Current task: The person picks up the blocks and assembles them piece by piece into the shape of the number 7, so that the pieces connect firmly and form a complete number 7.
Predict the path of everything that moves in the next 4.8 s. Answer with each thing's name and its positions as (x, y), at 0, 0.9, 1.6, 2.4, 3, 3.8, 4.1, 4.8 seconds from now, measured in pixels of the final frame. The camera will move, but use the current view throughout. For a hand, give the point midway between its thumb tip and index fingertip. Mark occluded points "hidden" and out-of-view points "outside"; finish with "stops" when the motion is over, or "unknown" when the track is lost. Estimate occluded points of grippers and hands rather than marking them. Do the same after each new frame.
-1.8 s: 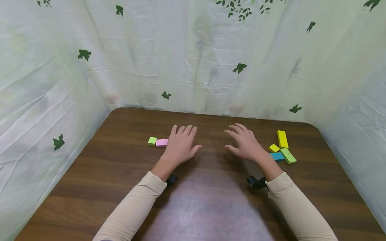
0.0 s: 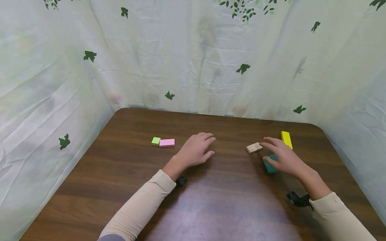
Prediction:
natural wooden block: (254, 147) (254, 147) (254, 147) (252, 154) (251, 156) (232, 142) (226, 144) (204, 157)
teal block: (270, 167) (270, 167) (270, 167) (268, 166) (267, 166) (265, 166) (264, 166) (263, 163)
left hand: (209, 145) (237, 149) (249, 157) (244, 158) (244, 157) (226, 145) (220, 147) (197, 160)
right hand: (256, 151) (264, 159) (262, 164) (261, 166) (260, 165) (259, 165) (258, 166) (257, 163)

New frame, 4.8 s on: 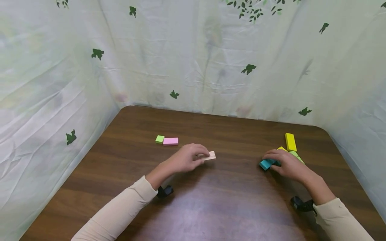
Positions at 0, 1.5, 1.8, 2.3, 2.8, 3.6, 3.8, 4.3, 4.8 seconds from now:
natural wooden block: (209, 156) (188, 177) (191, 180) (194, 181) (205, 181) (211, 180) stops
teal block: (267, 163) (262, 164) (262, 164) (262, 164) (262, 164) (262, 164) (262, 164) (260, 156) (256, 143)
left hand: (201, 159) (181, 179) (184, 183) (189, 183) (200, 183) (205, 181) stops
right hand: (261, 163) (255, 164) (255, 165) (255, 164) (255, 164) (255, 164) (255, 164) (254, 155) (250, 143)

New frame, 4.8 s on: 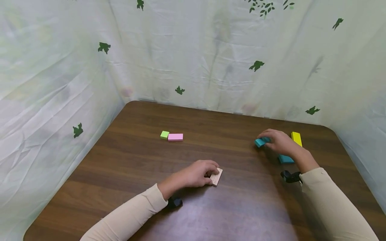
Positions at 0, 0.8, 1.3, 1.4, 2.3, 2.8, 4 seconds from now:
teal block: (262, 141) (252, 138) (245, 137) (243, 138) (229, 148) (226, 155) (222, 163)
right hand: (256, 141) (245, 137) (238, 136) (236, 137) (223, 148) (219, 154) (214, 162)

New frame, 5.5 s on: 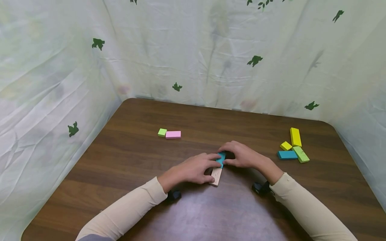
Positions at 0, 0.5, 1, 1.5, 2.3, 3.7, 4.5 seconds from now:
teal block: (288, 155) (288, 155) (288, 155) (288, 155) (288, 155) (285, 155) (280, 156)
right hand: (215, 157) (214, 157) (219, 154) (261, 136) (285, 148) (277, 157) (272, 156)

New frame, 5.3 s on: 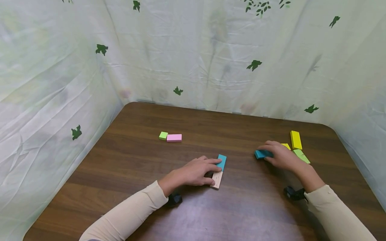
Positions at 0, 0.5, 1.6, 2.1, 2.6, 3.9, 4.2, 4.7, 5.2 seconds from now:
teal block: (264, 154) (253, 152) (229, 148) (228, 149) stops
left hand: (213, 176) (213, 176) (213, 177) (213, 177) (213, 176) (215, 170) (216, 169) stops
right hand: (255, 154) (245, 151) (222, 146) (221, 147) stops

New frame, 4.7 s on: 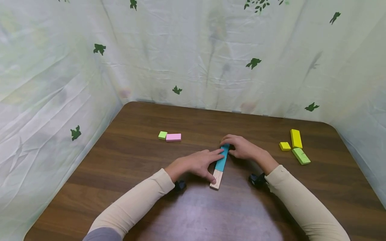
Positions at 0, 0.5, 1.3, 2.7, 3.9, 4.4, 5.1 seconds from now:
right hand: (218, 148) (218, 148) (223, 147) (294, 152) (294, 154) (294, 159) (291, 160)

